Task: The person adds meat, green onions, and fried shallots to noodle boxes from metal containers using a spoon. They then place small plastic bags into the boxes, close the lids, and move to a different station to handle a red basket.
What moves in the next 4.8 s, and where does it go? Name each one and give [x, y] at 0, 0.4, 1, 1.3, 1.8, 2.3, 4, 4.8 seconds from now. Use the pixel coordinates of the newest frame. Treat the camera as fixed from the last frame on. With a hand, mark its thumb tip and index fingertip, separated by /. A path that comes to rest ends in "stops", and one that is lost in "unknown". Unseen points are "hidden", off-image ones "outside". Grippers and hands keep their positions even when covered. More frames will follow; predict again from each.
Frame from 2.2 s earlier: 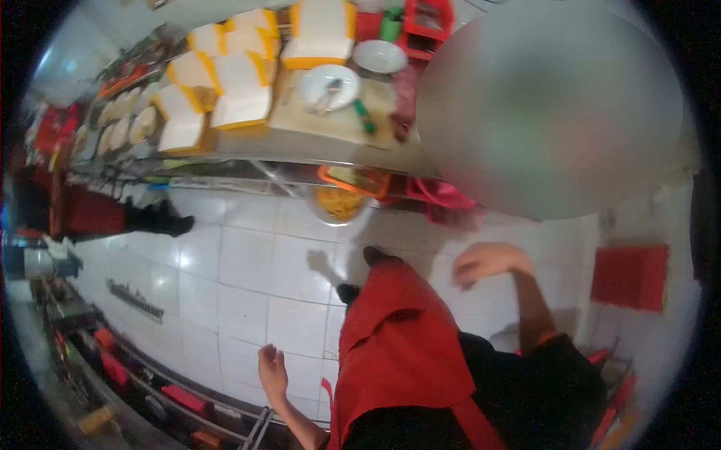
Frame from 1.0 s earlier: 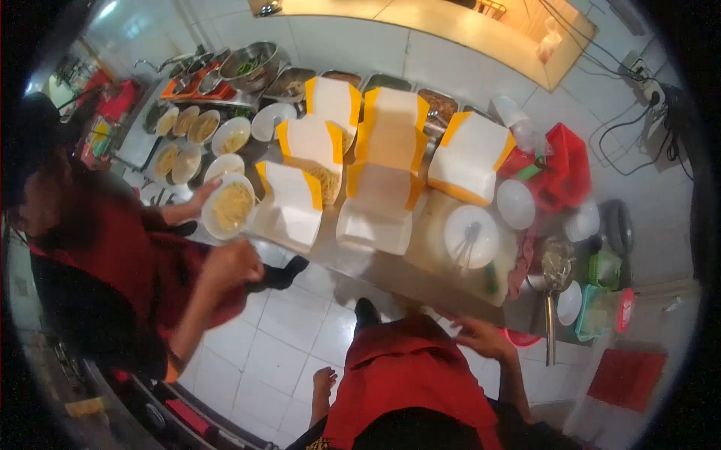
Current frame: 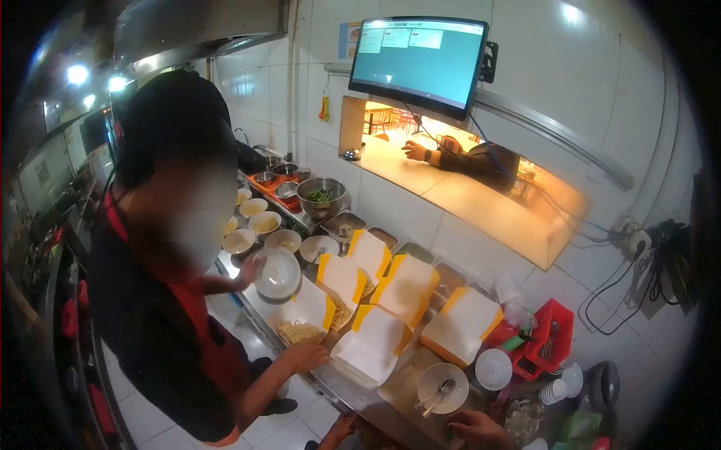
metal container of minced meat: [383, 237] [383, 237] [383, 237] [383, 237] [383, 237] [383, 237] [380, 222] outside
left hand: [355, 411]/[355, 414] [304, 442]/[303, 447] [262, 446]/outside outside outside [252, 399]/[251, 398] [243, 414]/[251, 413] [227, 430]/[253, 436]
right hand: [451, 425]/[448, 420] [378, 448]/[377, 444] [290, 437]/[296, 429] [286, 439]/[291, 432] [379, 351]/[378, 346] [402, 235]/[402, 233] [417, 224]/[418, 223] outside

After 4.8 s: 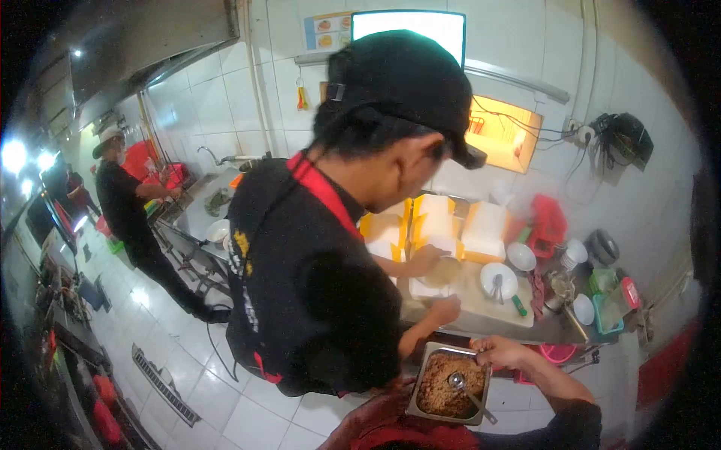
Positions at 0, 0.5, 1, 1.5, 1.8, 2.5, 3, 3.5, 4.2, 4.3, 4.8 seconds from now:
metal container of minced meat: [451, 385] [449, 407] [435, 407] [426, 399] [415, 398] [378, 398] [374, 393] stops
metal meat spoon: [469, 393] [469, 393] [469, 393] [440, 404] [433, 403] [398, 401] [388, 396] [375, 414] [374, 401] [373, 405] [380, 402]
left hand: [408, 387]/[419, 382] [429, 395]/[439, 396] [409, 407]/[426, 403] [401, 407]/[420, 401] [391, 407]/[404, 397] [357, 414]/[359, 396] [352, 410]/[355, 392] [349, 408]/[349, 389] [345, 410]/[341, 390] [345, 408]/[343, 391] [354, 409]/[343, 386]
right hand: [478, 360]/[477, 359] [480, 383]/[480, 381] [461, 374]/[464, 366] [459, 412]/[470, 395] [458, 406]/[465, 397] [430, 402]/[428, 397] [419, 402]/[410, 392] [411, 410]/[402, 403] [403, 406]/[403, 399] stops

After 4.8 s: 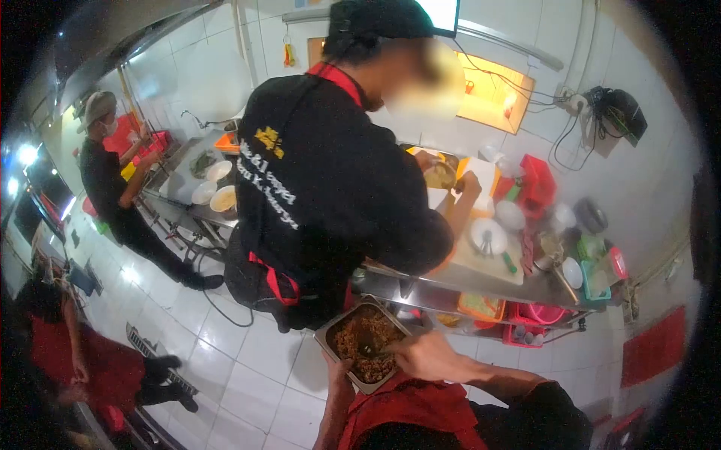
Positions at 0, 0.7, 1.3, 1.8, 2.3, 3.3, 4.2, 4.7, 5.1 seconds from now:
metal container of minced meat: [365, 343] [373, 340] [360, 342] [356, 325] [374, 295] [398, 273] stops
metal meat spoon: [377, 350] [378, 357] [377, 344] [372, 333] [394, 294] [440, 228] [408, 249] [414, 266] [407, 236]
left hand: [349, 361]/[337, 338] [357, 356]/[342, 334] [343, 357]/[337, 339] [340, 344]/[332, 325] [358, 310]/[354, 302] [396, 282]/[385, 281] [399, 280]/[382, 280] [399, 278]/[385, 275] [402, 279]/[397, 276]
right hand: [403, 353]/[397, 347] [404, 356]/[406, 353] [397, 348]/[391, 341] [394, 332]/[389, 329] [411, 287]/[407, 285] [459, 231]/[452, 226] [435, 250]/[426, 240] [431, 253]/[425, 257] [429, 229]/[421, 231]

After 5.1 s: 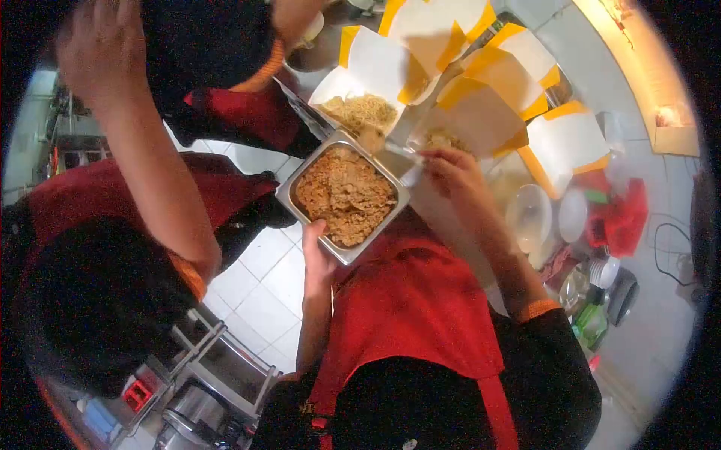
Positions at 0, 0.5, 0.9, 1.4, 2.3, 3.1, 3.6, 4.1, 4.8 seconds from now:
metal container of minced meat: [344, 197] [336, 199] [336, 190] [341, 188] [347, 185] [344, 187] [370, 182] [381, 185] [344, 195]
metal meat spoon: [390, 146] [388, 99] [346, 181] [380, 191] [447, 62] [427, 18] [391, 178] [427, 179] [518, 117]
left hand: [323, 220]/[338, 196] [315, 220]/[321, 199] [312, 211]/[314, 187] [312, 210]/[320, 182] [317, 215]/[326, 179] [316, 213]/[320, 186] [344, 208]/[354, 179] [350, 209]/[356, 177] [320, 214]/[321, 185]
right hand: [428, 164]/[417, 155] [420, 125]/[408, 112] [382, 205]/[378, 195] [414, 196]/[406, 197] [495, 83]/[478, 76] [466, 49]/[459, 31] [425, 216]/[430, 209] [476, 186]/[461, 183] [542, 148]/[539, 136]

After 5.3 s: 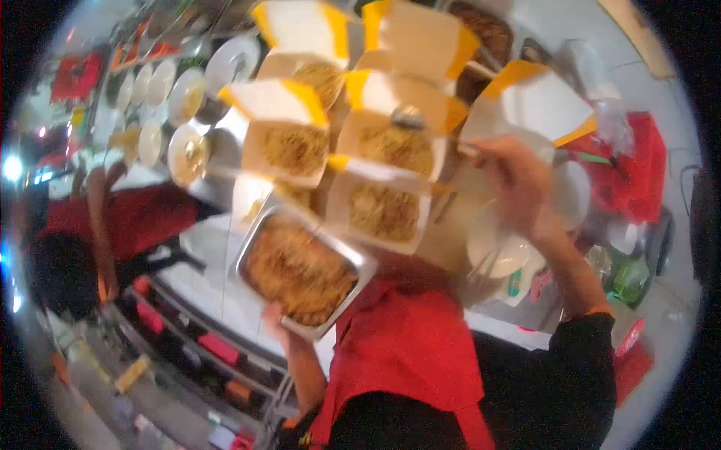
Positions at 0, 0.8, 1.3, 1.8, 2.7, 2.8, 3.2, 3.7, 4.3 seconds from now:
metal container of minced meat: [300, 268] [318, 264] [314, 264] [275, 280] [265, 242] [255, 251] [223, 248] [177, 239] [151, 220]
metal meat spoon: [428, 129] [337, 274] [424, 164] [449, 62] [243, 255] [239, 250] [211, 252] [180, 165] [304, 25]
left hand: [274, 301]/[280, 277] [295, 299]/[305, 264] [282, 300]/[290, 261] [260, 303]/[269, 262] [240, 282]/[253, 248] [232, 283]/[246, 246] [204, 270]/[215, 240] [155, 255]/[172, 231] [133, 239]/[136, 226]
right hand: [484, 170]/[475, 150] [367, 274]/[367, 268] [496, 180]/[479, 172] [488, 80]/[480, 73] [302, 286]/[288, 276] [279, 290]/[272, 281] [225, 257]/[225, 253] [194, 206]/[198, 189] [329, 39]/[331, 35]

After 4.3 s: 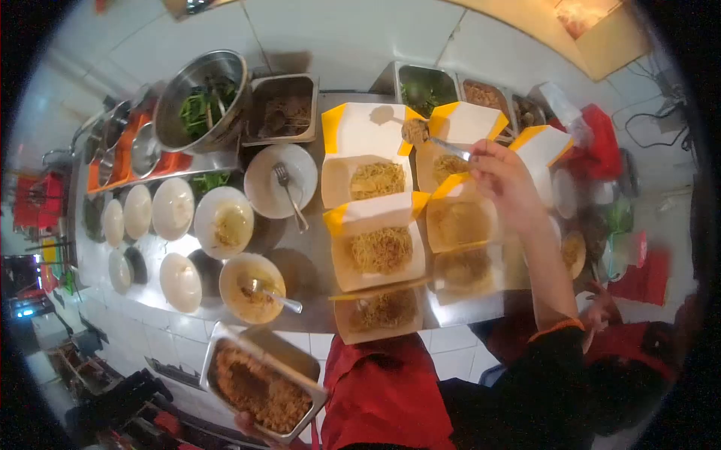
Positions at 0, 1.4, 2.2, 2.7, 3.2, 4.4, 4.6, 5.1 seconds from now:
metal container of minced meat: [264, 382] [271, 266] [341, 90] [369, 65] [353, 101] [351, 108] stops
metal meat spoon: [435, 141] [280, 279] [390, 118] [400, 83] [400, 83] hidden hidden hidden
metal container of chopped green onions: [426, 88] [426, 88] [426, 88] [426, 88] [426, 88] [397, 53] [308, 132] [316, 313]
metal green onion spoon: hidden hidden hidden hidden hidden [386, 56] [272, 141] [294, 316]
yellow and white noodle box: [370, 155] [370, 155] [370, 155] [373, 176] [372, 178] [358, 170] stops
left hand: [260, 413]/[239, 395] [238, 303]/[247, 269] [260, 87]/[303, 79] [358, 183]/[353, 159] [355, 188]/[351, 165] [312, 142]/[317, 125] [260, 169]/[262, 137] [290, 346]/[285, 294]
right hand: [477, 158]/[471, 153] [334, 306]/[326, 288] [420, 105]/[408, 107] [413, 76]/[408, 78] [389, 114]/[387, 115] [402, 117]/[396, 109] [326, 250]/[314, 245] [330, 343]/[329, 333]

